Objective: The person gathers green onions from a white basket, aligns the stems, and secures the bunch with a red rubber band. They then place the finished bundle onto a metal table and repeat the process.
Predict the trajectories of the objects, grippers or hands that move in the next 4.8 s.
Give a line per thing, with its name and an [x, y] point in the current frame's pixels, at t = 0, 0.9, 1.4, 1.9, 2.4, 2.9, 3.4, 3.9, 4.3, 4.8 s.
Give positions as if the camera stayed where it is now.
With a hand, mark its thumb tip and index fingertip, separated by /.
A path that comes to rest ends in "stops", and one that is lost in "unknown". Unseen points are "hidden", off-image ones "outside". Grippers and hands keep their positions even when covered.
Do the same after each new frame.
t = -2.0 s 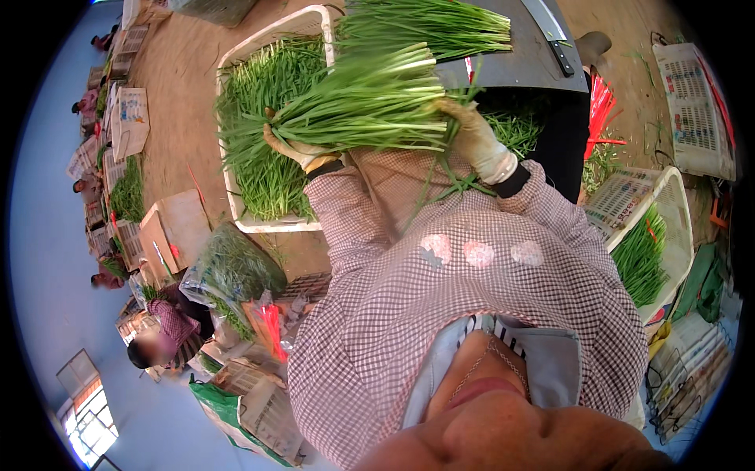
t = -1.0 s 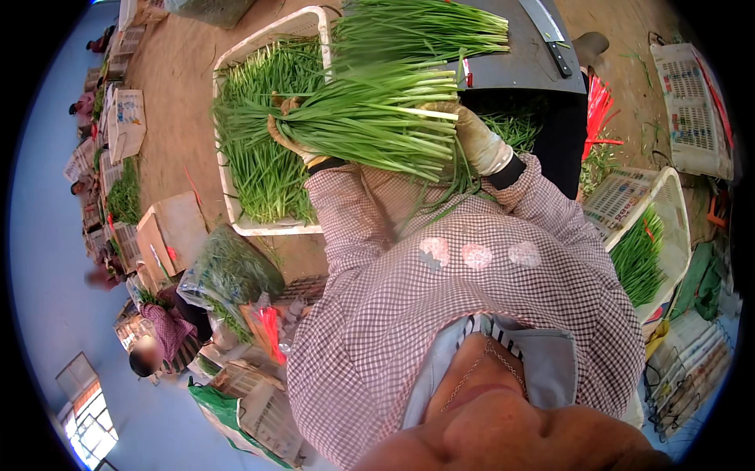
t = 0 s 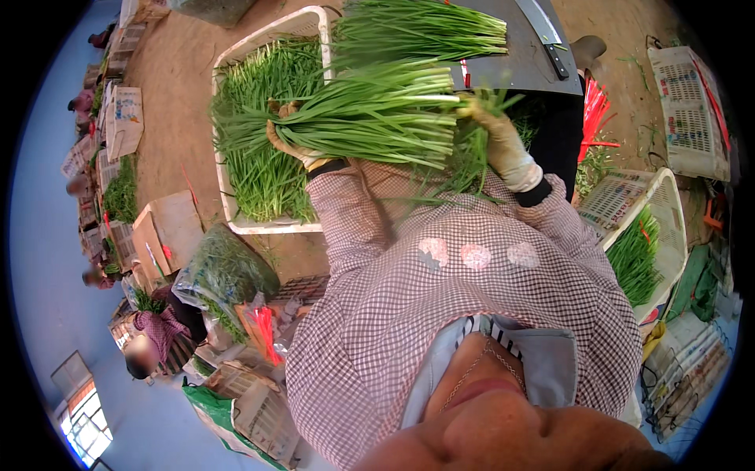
bunch of green onions: [360, 115] [355, 113] [354, 104] [352, 104] [355, 102] [356, 100] [353, 102] [359, 100] [358, 102] [354, 109]
left hand: [283, 118]/[284, 102] [269, 127]/[271, 106] [272, 130]/[277, 106] [274, 133]/[279, 111] [291, 120]/[297, 104] [286, 123]/[288, 107] [295, 123]/[290, 108] [286, 124]/[289, 103] [287, 132]/[279, 109] [277, 128]/[279, 105]
right hand: [479, 107]/[464, 105] [490, 117]/[476, 112] [451, 138]/[455, 127] [454, 115]/[443, 111] [479, 121]/[466, 121] [429, 107]/[423, 102] [481, 113]/[465, 103] [425, 135]/[409, 121] [431, 137]/[419, 125] [453, 116]/[444, 100]

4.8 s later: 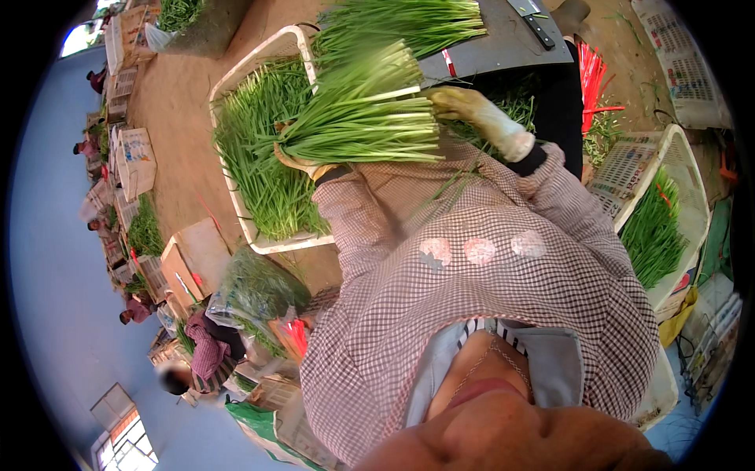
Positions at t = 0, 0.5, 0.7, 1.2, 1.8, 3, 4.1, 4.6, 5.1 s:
bunch of green onions: [352, 118] [348, 126] [352, 127] [353, 128] [347, 130] [356, 159] [356, 157] [358, 159] [346, 155]
left hand: [281, 148]/[280, 126] [289, 146]/[284, 130] [306, 132]/[292, 125] [309, 126]/[286, 124] [262, 163]/[256, 139] [277, 177]/[270, 151] [269, 172]/[263, 143] [276, 177]/[270, 153] [269, 174]/[262, 140]
right hand: [445, 110]/[434, 95] [416, 118]/[401, 99] [432, 107]/[418, 104] [471, 116]/[464, 122] [437, 156]/[432, 152] [444, 121]/[438, 119] [420, 134]/[405, 124] [504, 101]/[489, 103] [401, 118]/[408, 115]

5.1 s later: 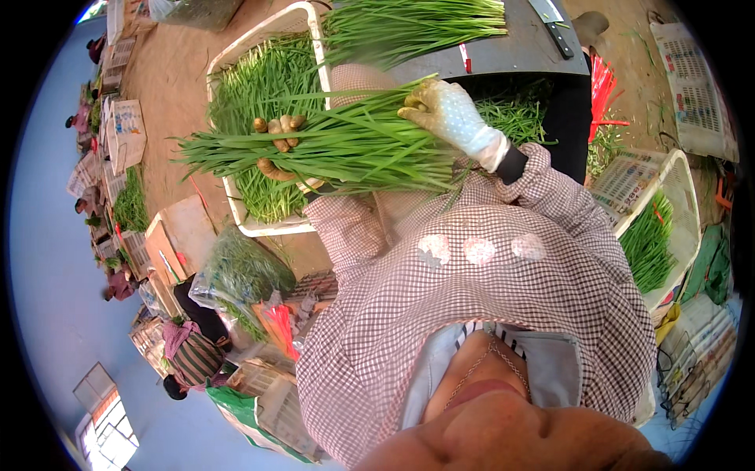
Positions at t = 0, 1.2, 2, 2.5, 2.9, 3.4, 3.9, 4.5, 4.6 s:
bunch of green onions: [344, 144] [361, 141] [362, 141] [360, 132] [352, 129] [350, 127] stops
left hand: [261, 160]/[256, 123] [272, 160]/[265, 129] [285, 162]/[280, 134] [283, 155]/[273, 135] [276, 152]/[280, 134] [290, 131]/[298, 122] [316, 137]/[299, 138] [316, 125]/[307, 120] [294, 131]/[299, 120]
right hand: [406, 110]/[412, 107] [426, 114]/[415, 111] [506, 124]/[503, 107] [425, 108]/[427, 100] [516, 125]/[515, 110] [399, 110]/[391, 96] [423, 97]/[415, 90] [435, 133]/[418, 124] [464, 117]/[450, 119]

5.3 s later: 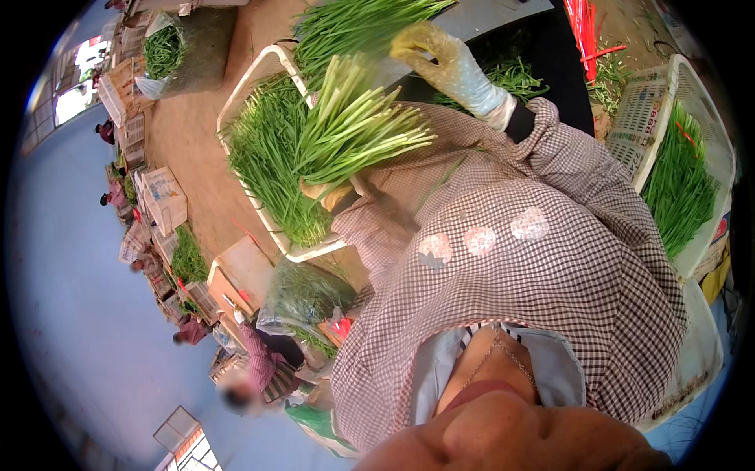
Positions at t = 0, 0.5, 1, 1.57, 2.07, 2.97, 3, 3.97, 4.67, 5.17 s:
bunch of green onions: [348, 132] [346, 135] [348, 134] [349, 134] [349, 133] [344, 133] [344, 131] [302, 113] [287, 87] [293, 58]
left hand: [306, 155]/[310, 144] [298, 172]/[300, 153] [294, 180]/[299, 156] [293, 179]/[297, 158] [295, 185]/[299, 161] [290, 183]/[293, 166] [291, 179]/[293, 162] [237, 114]/[221, 94] [227, 92]/[230, 56] [329, 63]/[346, 48]
right hand: [397, 63]/[393, 47] [360, 90]/[356, 71] [353, 81]/[361, 72] [361, 85]/[366, 70] [462, 44]/[460, 37] [414, 123]/[407, 110] [409, 131]/[401, 121] [397, 145]/[376, 97] [386, 120]/[381, 110] [372, 46]/[339, 25]

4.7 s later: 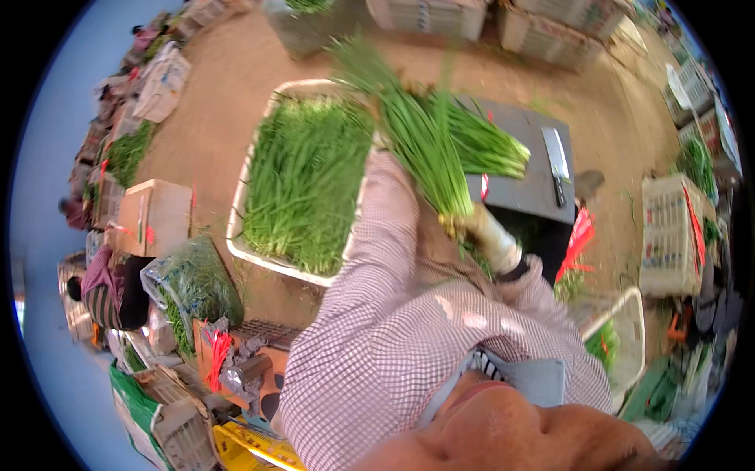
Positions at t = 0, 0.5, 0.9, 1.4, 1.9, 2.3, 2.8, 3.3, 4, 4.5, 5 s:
bunch of green onions: [415, 135] [414, 115] [392, 131] [398, 133] [444, 128] [432, 135] [437, 142] [429, 143] [436, 144] [439, 154] [430, 149]
bunch of green onions: [478, 141] [478, 141] [478, 141] [478, 141] [478, 141] [478, 141] [460, 121] [447, 124] [447, 129] [449, 136] [441, 132]
red band: [485, 187] [485, 187] [485, 187] [485, 187] [485, 187] [485, 187] [485, 187] [485, 187] [494, 181] [490, 136] [496, 159]
left hand: [376, 87]/[406, 70] [434, 146]/[444, 145] [422, 146]/[431, 136] [431, 150]/[433, 140] [447, 128]/[452, 127] [493, 138]/[478, 101] [497, 179]/[495, 130] [489, 177]/[489, 135] [486, 177]/[488, 141] [487, 178]/[491, 147] [493, 172]/[491, 145]
right hand: [448, 220]/[446, 210] [465, 163]/[464, 131] [451, 194]/[459, 155] [496, 223]/[511, 199] [496, 170]/[491, 125] [512, 167]/[498, 130] [496, 131]/[504, 131] [494, 173]/[497, 135] [502, 176]/[505, 174] [488, 126]/[491, 124] [506, 160]/[505, 150]

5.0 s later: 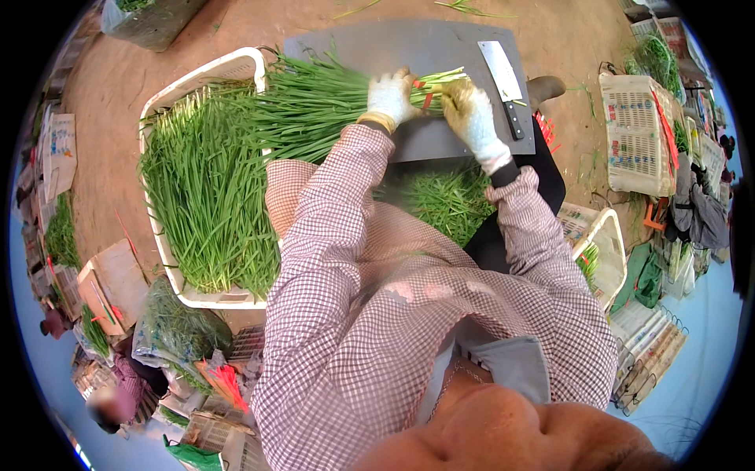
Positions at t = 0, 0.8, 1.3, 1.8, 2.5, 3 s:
bunch of green onions: [342, 87] [344, 96] [350, 94] [355, 87] [343, 83] [327, 91]
red band: [425, 97] [425, 111] [437, 93] [423, 105] [416, 110] [408, 123]
left hand: [424, 113]/[415, 80] [428, 119]/[422, 97] [440, 104]/[441, 95] [417, 90]/[413, 83] [413, 93]/[413, 88] [412, 124]/[422, 80]
right hand: [438, 106]/[435, 93] [428, 104]/[430, 87] [430, 92]/[428, 86] [431, 114]/[429, 107] [430, 100]/[434, 96] [476, 85]/[476, 80]

